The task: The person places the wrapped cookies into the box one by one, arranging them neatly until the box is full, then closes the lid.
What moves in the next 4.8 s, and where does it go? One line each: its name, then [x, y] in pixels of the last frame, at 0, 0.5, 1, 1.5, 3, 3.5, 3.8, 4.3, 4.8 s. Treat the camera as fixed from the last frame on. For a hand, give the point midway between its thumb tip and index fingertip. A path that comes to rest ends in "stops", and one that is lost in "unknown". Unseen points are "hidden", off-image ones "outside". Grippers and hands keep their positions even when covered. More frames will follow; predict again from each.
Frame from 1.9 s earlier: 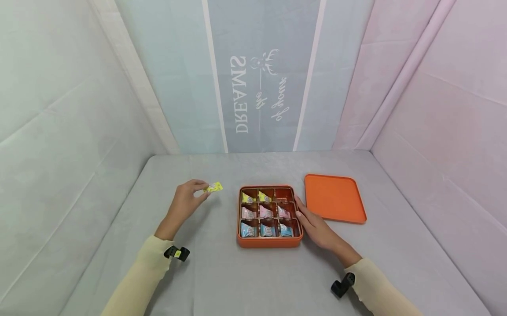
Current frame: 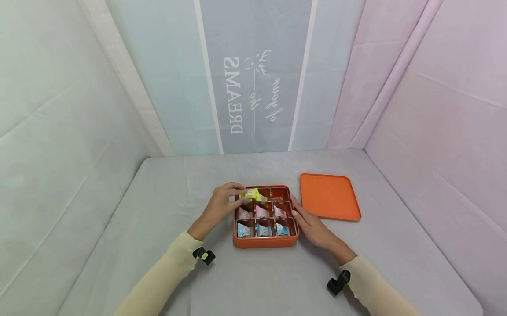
yellow wrapped cookie: [252, 194] [260, 195] [267, 197] [273, 196] stops
left hand: [250, 197] [260, 198] [267, 198] [274, 197] [277, 200] [251, 197] [244, 198] [265, 187] [298, 181]

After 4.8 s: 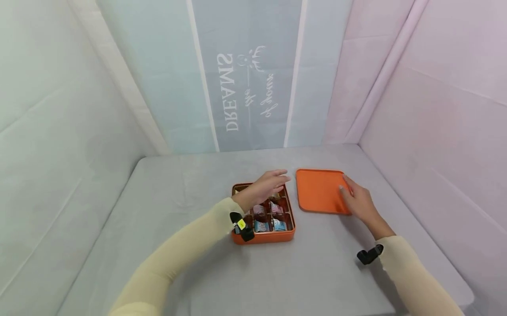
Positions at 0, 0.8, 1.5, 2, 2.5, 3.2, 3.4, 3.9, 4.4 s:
orange square lid: [323, 191] [324, 191] [325, 191] [327, 184] [320, 176] [297, 177] [291, 177] [279, 178] [270, 175]
left hand: [293, 175] [312, 181] [312, 180] [307, 171] [295, 171] [271, 172] [264, 173] [252, 175] [239, 177]
right hand: [349, 181] [360, 188] [358, 189] [364, 185] [358, 176] [332, 172] [325, 174] [314, 175] [306, 182]

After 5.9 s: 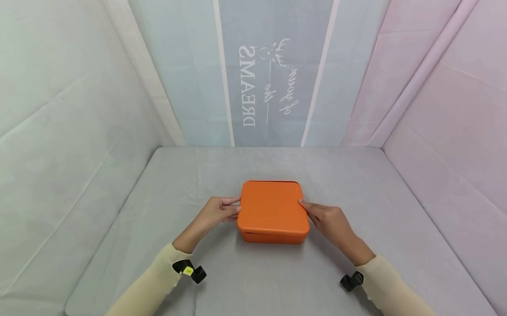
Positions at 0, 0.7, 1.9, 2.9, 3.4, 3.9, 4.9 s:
left hand: [244, 205] [246, 213] [250, 220] [249, 216] [249, 216] [248, 196] [248, 189]
right hand: [308, 209] [309, 211] [301, 187] [300, 185] [301, 185] [304, 194] [306, 201]

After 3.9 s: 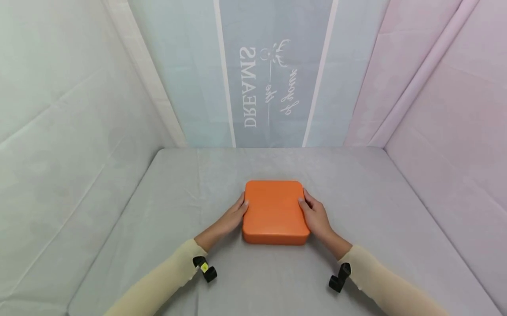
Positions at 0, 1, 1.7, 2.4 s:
orange square lid: [275, 208] [275, 208] [273, 200] [268, 186]
orange compartment box: [276, 219] [276, 219] [273, 211] [268, 197]
left hand: [249, 196] [250, 189] [248, 196] [245, 183]
right hand: [306, 193] [308, 201] [306, 192] [299, 180]

